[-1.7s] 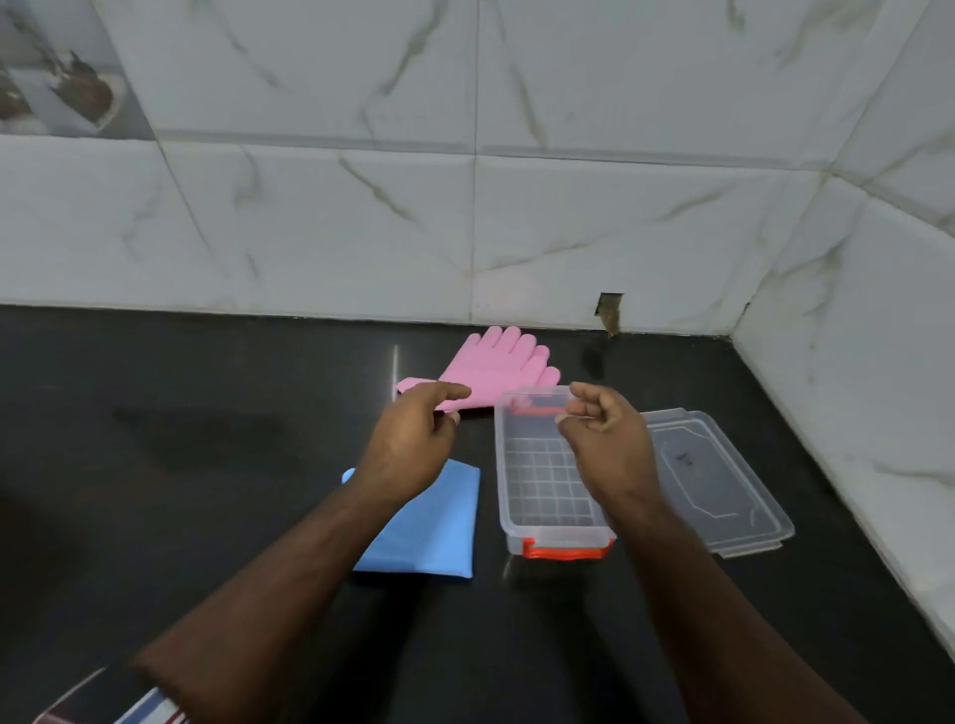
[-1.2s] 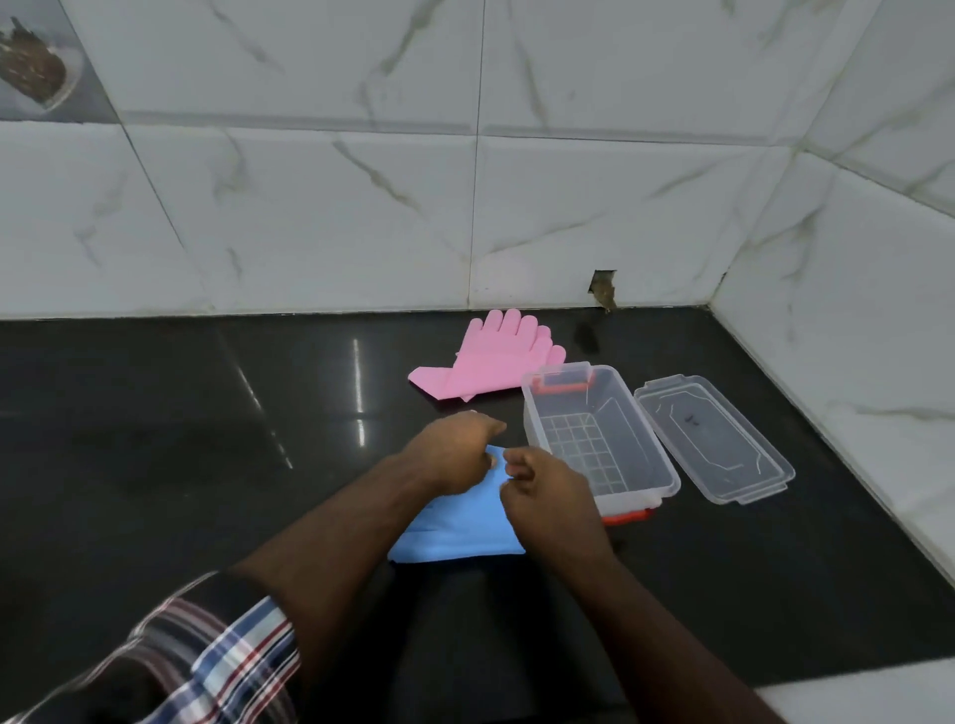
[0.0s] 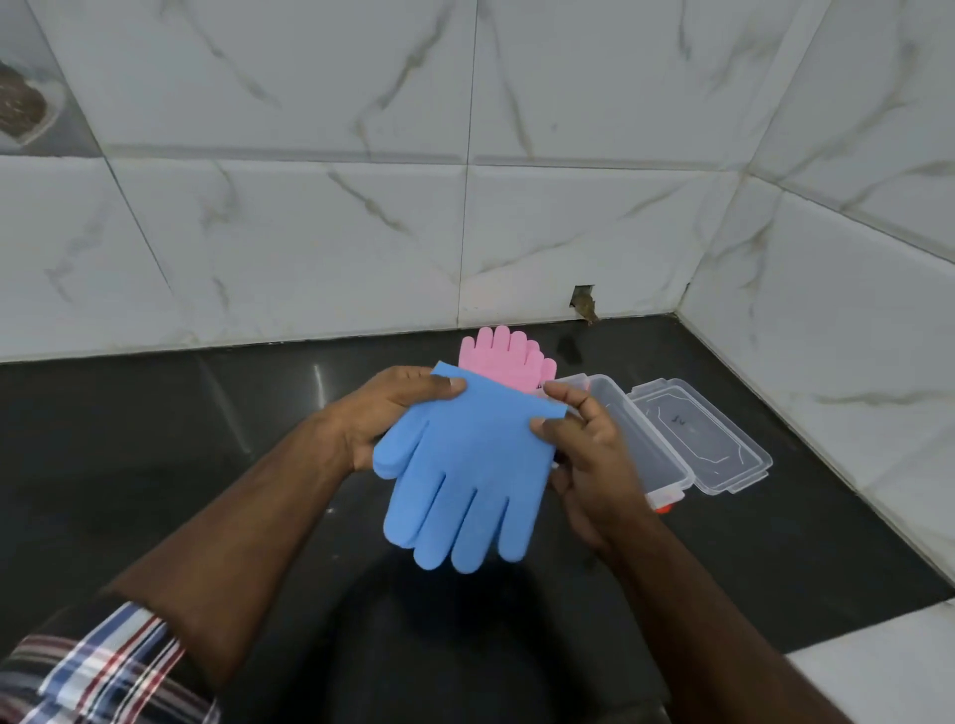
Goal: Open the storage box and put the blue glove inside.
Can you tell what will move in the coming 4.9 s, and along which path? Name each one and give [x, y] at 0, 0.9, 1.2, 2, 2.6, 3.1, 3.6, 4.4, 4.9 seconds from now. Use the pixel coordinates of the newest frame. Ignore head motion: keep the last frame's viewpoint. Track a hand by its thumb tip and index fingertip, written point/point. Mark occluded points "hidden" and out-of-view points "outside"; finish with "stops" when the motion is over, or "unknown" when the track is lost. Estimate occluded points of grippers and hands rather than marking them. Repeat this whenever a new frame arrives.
blue rubber gloves: [470, 460] [567, 434] [601, 441] [582, 456] [591, 462] [587, 470] [592, 467] [594, 472] [611, 471]
clear storage box with red latches: [634, 442] [634, 442] [634, 442] [634, 442] [634, 442] [634, 442] [634, 442] [622, 452] [617, 451]
left hand: [463, 392]/[475, 404] [550, 414]/[526, 389] [591, 409]/[577, 389] [586, 439]/[575, 420] [587, 426]/[568, 413] [578, 476]/[570, 437] [602, 490]/[584, 442] [588, 499]/[581, 450] [598, 482]/[589, 439]
right hand: [530, 422]/[539, 392] [586, 408]/[602, 357] [612, 422]/[607, 382] [593, 424]/[589, 404] [605, 411]/[593, 403] [620, 484]/[591, 436] [615, 478]/[588, 441] [634, 487]/[593, 444] [646, 463]/[620, 438]

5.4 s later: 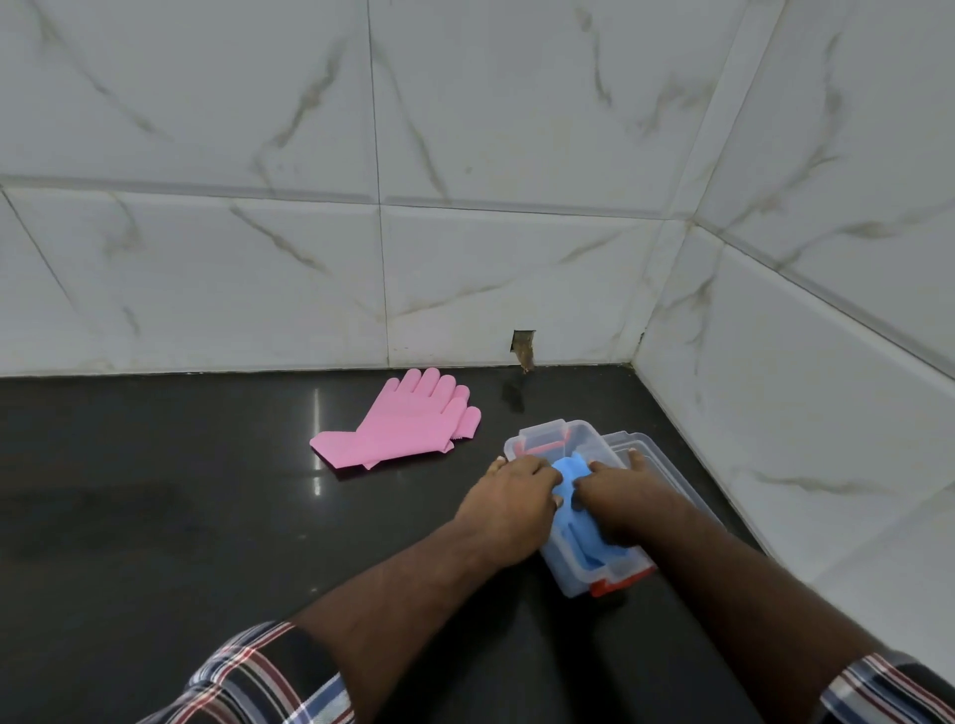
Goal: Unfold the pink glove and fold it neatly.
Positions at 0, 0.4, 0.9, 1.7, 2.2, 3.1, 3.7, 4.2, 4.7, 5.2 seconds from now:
pink rubber glove: [400, 422] [400, 422] [408, 415] [413, 418] [398, 412] [420, 415] [403, 426] [385, 490] [350, 492] [373, 527]
left hand: [556, 492]/[553, 476] [431, 482]/[432, 460] [360, 442]/[361, 416] [392, 402]/[402, 398] [421, 442]/[413, 423] [403, 390]/[414, 374] [386, 369]/[402, 351] [356, 406]/[373, 408] [333, 421]/[333, 431] [333, 466]/[348, 462]
right hand: [604, 528]/[578, 500] [455, 475]/[449, 479] [418, 460]/[427, 447] [438, 389]/[442, 398] [444, 402]/[443, 390] [426, 452]/[443, 430] [404, 424]/[418, 373] [399, 444]/[404, 438] [375, 466]/[368, 430] [408, 457]/[409, 465]

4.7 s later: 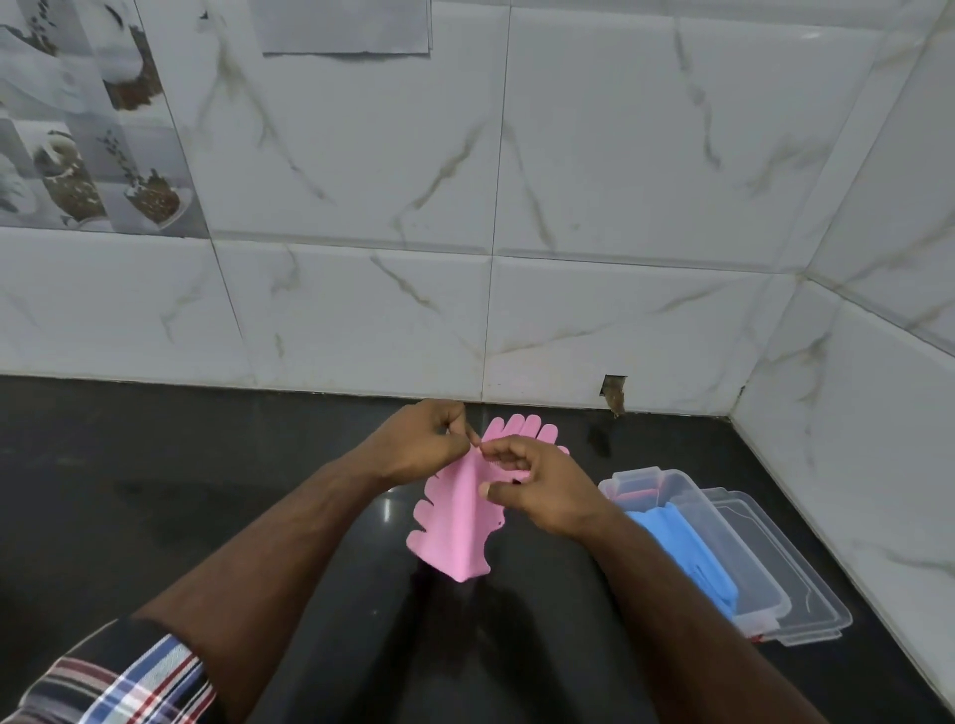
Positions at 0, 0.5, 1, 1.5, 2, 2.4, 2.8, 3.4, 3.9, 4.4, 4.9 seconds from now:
pink rubber glove: [460, 511] [477, 547] [485, 554] [465, 538] [471, 535] [467, 585] [468, 586] [481, 606] [475, 617] stops
pink rubber glove: [521, 436] [521, 436] [521, 436] [521, 436] [521, 436] [521, 436] [521, 436] [521, 436] [521, 436] [507, 422] [507, 416]
left hand: [453, 444]/[453, 452] [447, 485]/[459, 483] [422, 490]/[423, 497] [402, 534]/[402, 531] [414, 570]/[414, 568] [405, 627]/[403, 623] [430, 625]/[440, 577] [443, 619]/[446, 609] [469, 525]/[470, 516] [477, 472]/[475, 452] [479, 437]/[477, 440]
right hand: [485, 489]/[479, 456] [514, 484]/[515, 493] [542, 511]/[532, 496] [538, 558]/[522, 542] [551, 584]/[528, 563] [562, 632]/[535, 621] [549, 616]/[542, 580] [580, 627]/[585, 620] [527, 543]/[529, 542] [505, 491]/[518, 481] [509, 483]/[515, 475]

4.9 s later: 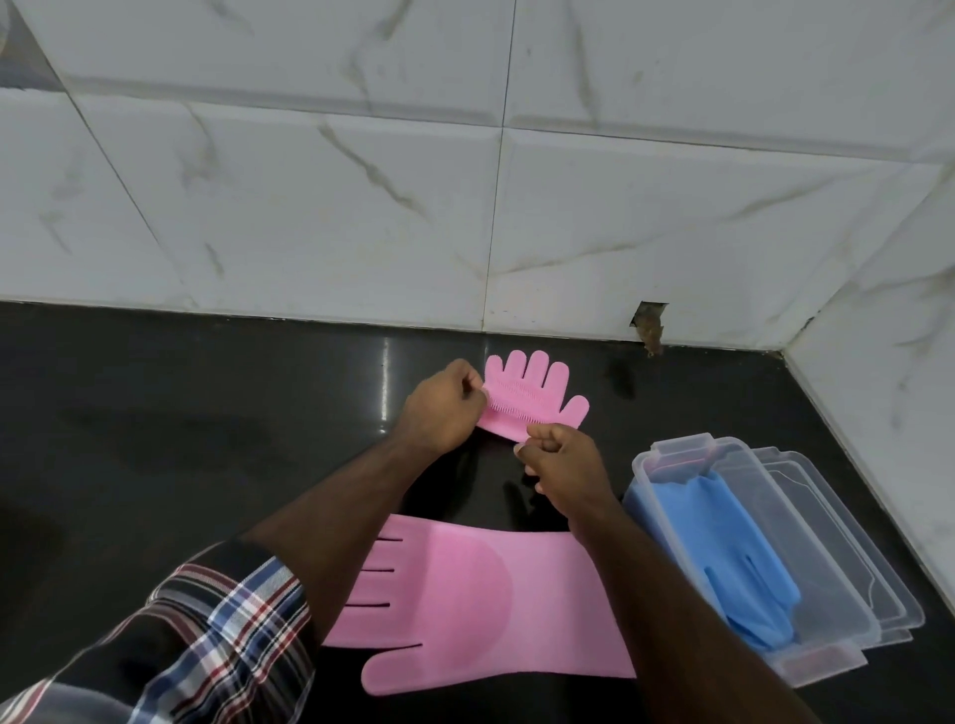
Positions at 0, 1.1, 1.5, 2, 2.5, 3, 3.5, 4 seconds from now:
pink rubber glove: [527, 400] [469, 548] [545, 495] [470, 488] [486, 495] [474, 606] [483, 599] [488, 605]
left hand: [480, 390]/[478, 394] [446, 476]/[464, 477] [463, 422]/[483, 440] [464, 449]/[477, 435] [420, 413]/[444, 408] [346, 608]/[324, 554] [398, 675]/[405, 618] [380, 642]/[386, 641]
right hand: [517, 449]/[524, 435] [533, 480]/[501, 477] [533, 480]/[528, 422] [470, 562]/[451, 501] [570, 552]/[571, 551] [583, 664]/[561, 643] [640, 601]/[615, 580] [599, 659]/[591, 625]

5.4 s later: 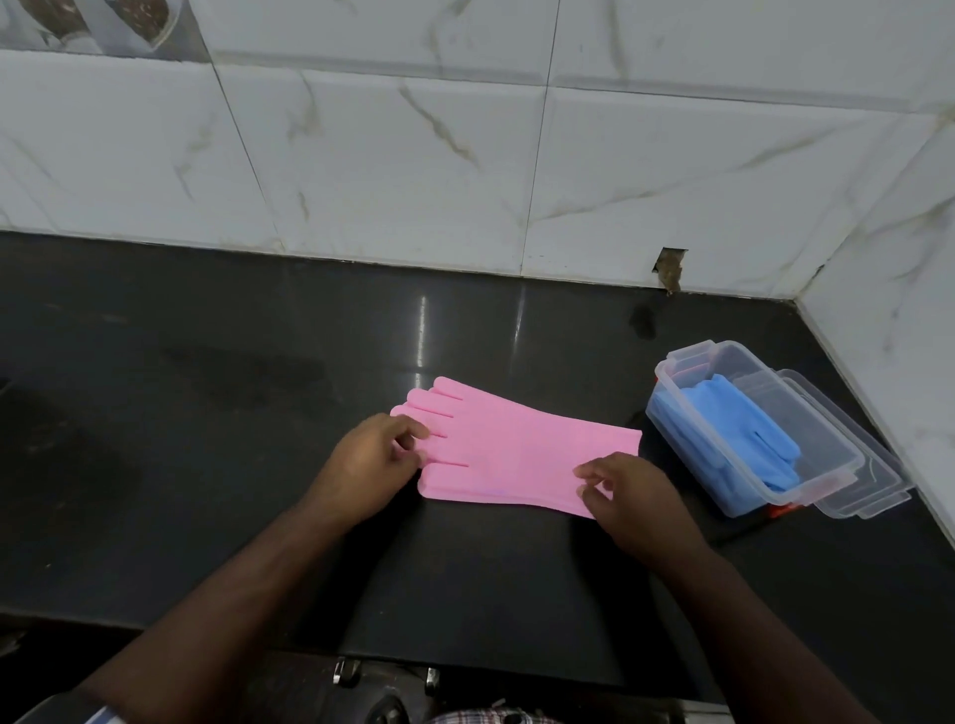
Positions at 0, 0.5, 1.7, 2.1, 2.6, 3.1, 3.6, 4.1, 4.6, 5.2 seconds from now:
pink rubber glove: [530, 476] [530, 476] [530, 476] [530, 476] [530, 476] [530, 476] [530, 476] [529, 450] [526, 454] [521, 458]
left hand: [415, 456]/[426, 439] [438, 487]/[440, 475] [436, 501]/[439, 481] [433, 494]/[436, 482] [513, 445]/[505, 406] [503, 446]/[491, 398] [502, 439]/[487, 390] [434, 383]/[430, 377] [440, 373]/[436, 380] [452, 386]/[456, 364]
right hand: [581, 485]/[573, 466] [594, 491]/[586, 478] [634, 442]/[642, 432] [625, 438]/[636, 415] [536, 446]/[545, 418] [535, 449]/[545, 413] [576, 452]/[585, 415] [638, 430]/[632, 429] [629, 429]/[627, 410] [610, 433]/[616, 417]

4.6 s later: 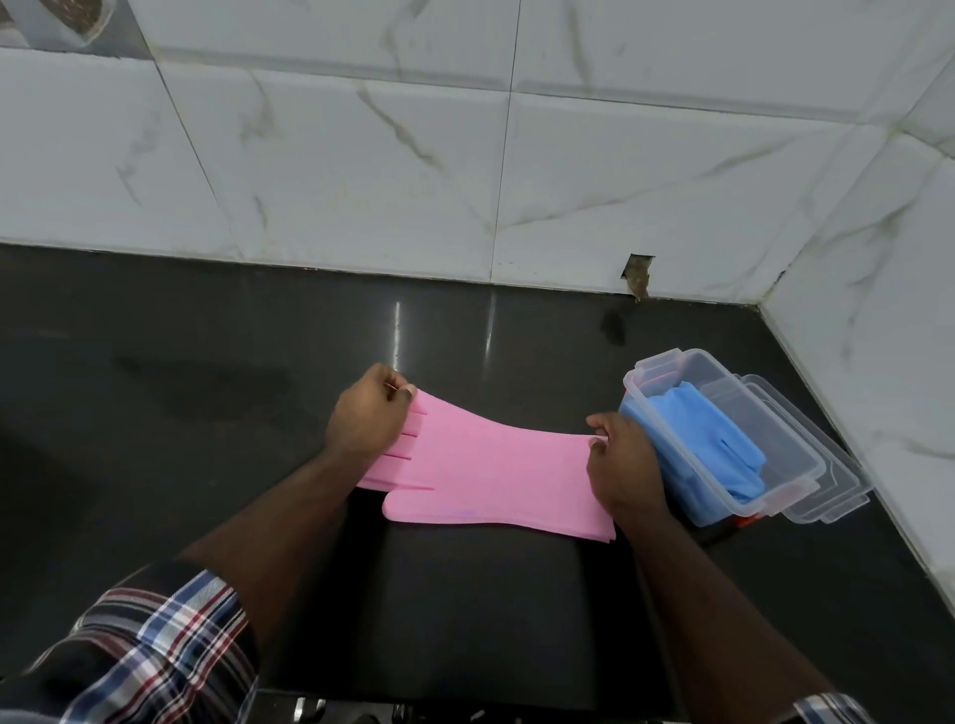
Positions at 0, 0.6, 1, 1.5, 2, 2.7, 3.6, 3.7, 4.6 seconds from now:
pink rubber glove: [489, 478] [488, 476] [488, 476] [488, 476] [489, 475] [514, 477] [505, 483] [501, 483] [473, 486]
pink rubber glove: [489, 469] [488, 468] [488, 468] [488, 468] [489, 468] [514, 470] [504, 476] [501, 475] [478, 474]
left hand: [405, 387]/[401, 394] [417, 400]/[422, 378] [488, 461]/[482, 417] [493, 475]/[484, 423] [505, 495]/[484, 413] [529, 517]/[517, 431] [502, 519]/[493, 435] [501, 520]/[492, 434] [499, 525]/[500, 432]
right hand: [599, 440]/[597, 420] [579, 445]/[586, 427] [522, 458]/[522, 428] [554, 457]/[565, 426] [581, 448]/[589, 399] [602, 499]/[607, 412] [579, 489]/[588, 386] [572, 481]/[582, 380] [492, 464]/[501, 358]

